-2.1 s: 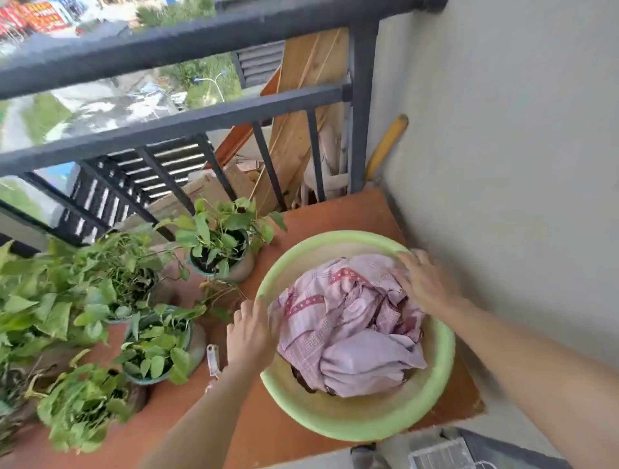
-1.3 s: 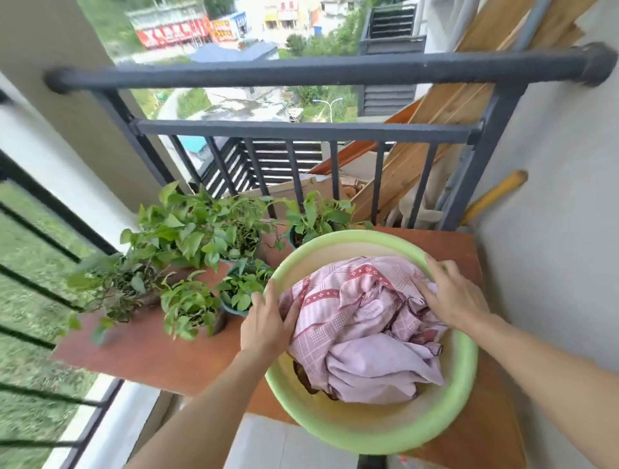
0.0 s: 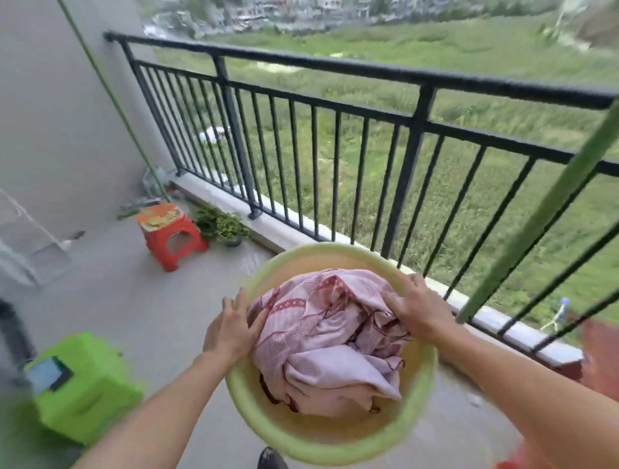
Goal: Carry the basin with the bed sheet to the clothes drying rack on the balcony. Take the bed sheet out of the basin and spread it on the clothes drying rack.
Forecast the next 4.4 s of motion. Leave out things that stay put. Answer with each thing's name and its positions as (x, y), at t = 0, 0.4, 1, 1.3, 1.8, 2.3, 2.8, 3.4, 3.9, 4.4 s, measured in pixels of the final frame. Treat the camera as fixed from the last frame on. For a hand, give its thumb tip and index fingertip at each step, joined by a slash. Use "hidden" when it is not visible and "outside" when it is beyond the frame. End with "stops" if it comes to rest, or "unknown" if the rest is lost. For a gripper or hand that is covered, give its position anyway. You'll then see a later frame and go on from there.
light green plastic basin: (332, 354) (223, 276) (161, 207) (130, 195) (92, 177) (97, 176) (109, 197) (152, 203) (144, 202) (144, 202)
pink patterned bed sheet: (329, 340) (221, 268) (160, 205) (128, 194) (94, 177) (99, 177) (111, 195) (152, 204) (147, 196) (118, 157)
left hand: (266, 309)/(244, 286) (156, 248)/(135, 237) (103, 191)/(83, 188) (73, 184)/(52, 184) (50, 159)/(37, 156) (72, 162)/(65, 158) (104, 183)/(107, 179) (144, 194)/(147, 188) (141, 188)/(139, 190) (122, 139)/(120, 141)
right hand: (380, 293)/(390, 270) (250, 217)/(260, 202) (171, 164)/(179, 158) (136, 156)/(141, 151) (113, 150)/(123, 146) (122, 162)/(134, 159) (133, 191)/(146, 191) (169, 201)/(181, 200) (161, 190)/(164, 192) (142, 156)/(143, 156)

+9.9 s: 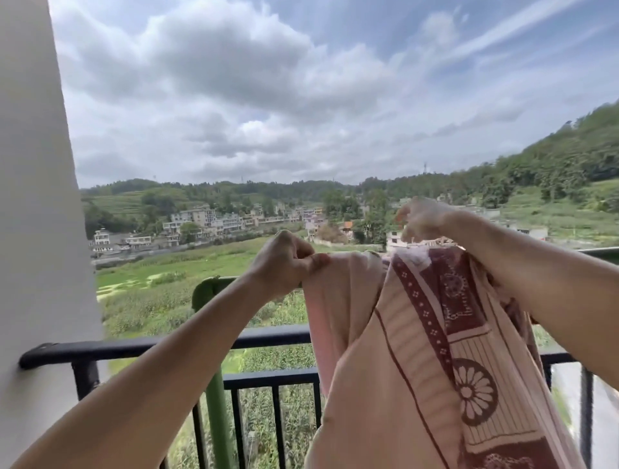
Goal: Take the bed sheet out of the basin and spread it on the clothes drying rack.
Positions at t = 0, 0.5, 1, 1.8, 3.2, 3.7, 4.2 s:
pink patterned bed sheet: (435, 358) (422, 334) (428, 329) (388, 350) (367, 390) (407, 348) (468, 381)
left hand: (329, 255)/(307, 276) (283, 194)/(283, 223) (341, 252)/(339, 262) (256, 223)/(251, 254) (337, 254)/(307, 286) (329, 245)/(315, 259) (421, 262)/(375, 279)
right hand: (404, 239)/(398, 232) (352, 195)/(361, 211) (387, 187)/(400, 188) (338, 190)/(358, 208) (435, 288)/(448, 255) (432, 165)/(436, 174) (528, 265)/(511, 257)

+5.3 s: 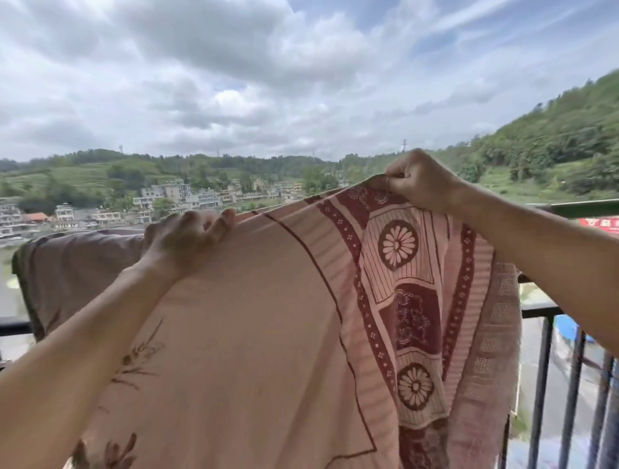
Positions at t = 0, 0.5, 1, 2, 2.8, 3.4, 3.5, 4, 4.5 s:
pink patterned bed sheet: (290, 329) (296, 345) (223, 360) (250, 349) (262, 331) (236, 341) (247, 347) (244, 358) (224, 295)
left hand: (235, 209)/(210, 239) (147, 246)/(147, 231) (67, 322)/(108, 335) (108, 275)/(117, 270) (121, 187)/(123, 183) (97, 269)/(133, 299) (139, 282)/(158, 296) (111, 283)/(109, 291) (35, 121)/(38, 130)
right hand: (372, 184)/(385, 199) (272, 195)/(281, 199) (155, 225)/(155, 218) (213, 205)/(212, 201) (130, 230)/(162, 232) (170, 199)/(175, 211) (166, 201)/(172, 213) (155, 221)/(175, 230) (175, 130)/(217, 152)

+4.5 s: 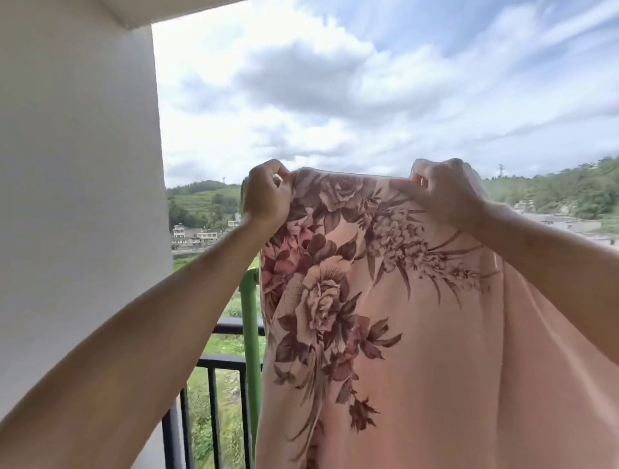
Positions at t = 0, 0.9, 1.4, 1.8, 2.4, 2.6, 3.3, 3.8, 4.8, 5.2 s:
pink patterned bed sheet: (430, 329) (443, 378) (425, 336) (427, 366) (428, 332) (436, 320) (398, 352) (426, 351) (401, 351) (438, 388)
left hand: (288, 175)/(289, 181) (294, 217)/(292, 225) (345, 305)/(326, 291) (280, 194)/(279, 212) (300, 261)/(296, 259) (331, 287)/(330, 292) (254, 156)/(260, 166) (304, 252)/(298, 272) (280, 225)/(286, 240) (318, 234)/(307, 231)
right hand: (392, 178)/(418, 194) (340, 259)/(352, 268) (416, 152)/(421, 163) (417, 219)/(432, 210) (392, 150)/(399, 179) (407, 128)/(419, 160) (344, 228)/(352, 208) (436, 201)/(453, 211) (359, 179)/(369, 195) (440, 262)/(453, 262)

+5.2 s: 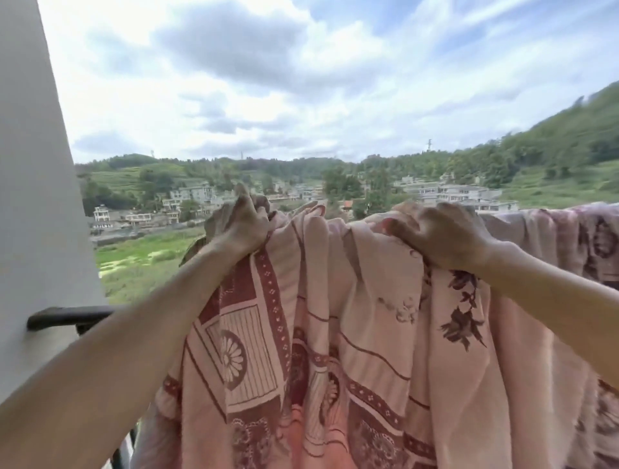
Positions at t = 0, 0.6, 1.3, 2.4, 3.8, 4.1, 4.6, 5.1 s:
pink patterned bed sheet: (387, 338) (429, 347) (403, 358) (412, 322) (406, 324) (404, 318) (422, 337) (438, 346)
left hand: (264, 200)/(251, 197) (264, 214)/(259, 226) (290, 304)/(309, 323) (249, 186)/(246, 195) (308, 247)/(302, 271) (243, 143)/(226, 188) (303, 166)/(285, 200) (281, 201)/(281, 235)
right hand: (388, 219)/(398, 221) (511, 191)/(530, 194) (323, 231)/(330, 225) (476, 163)/(486, 174) (398, 152)/(389, 193) (430, 184)/(426, 198) (348, 222)/(346, 216) (394, 230)/(389, 224)

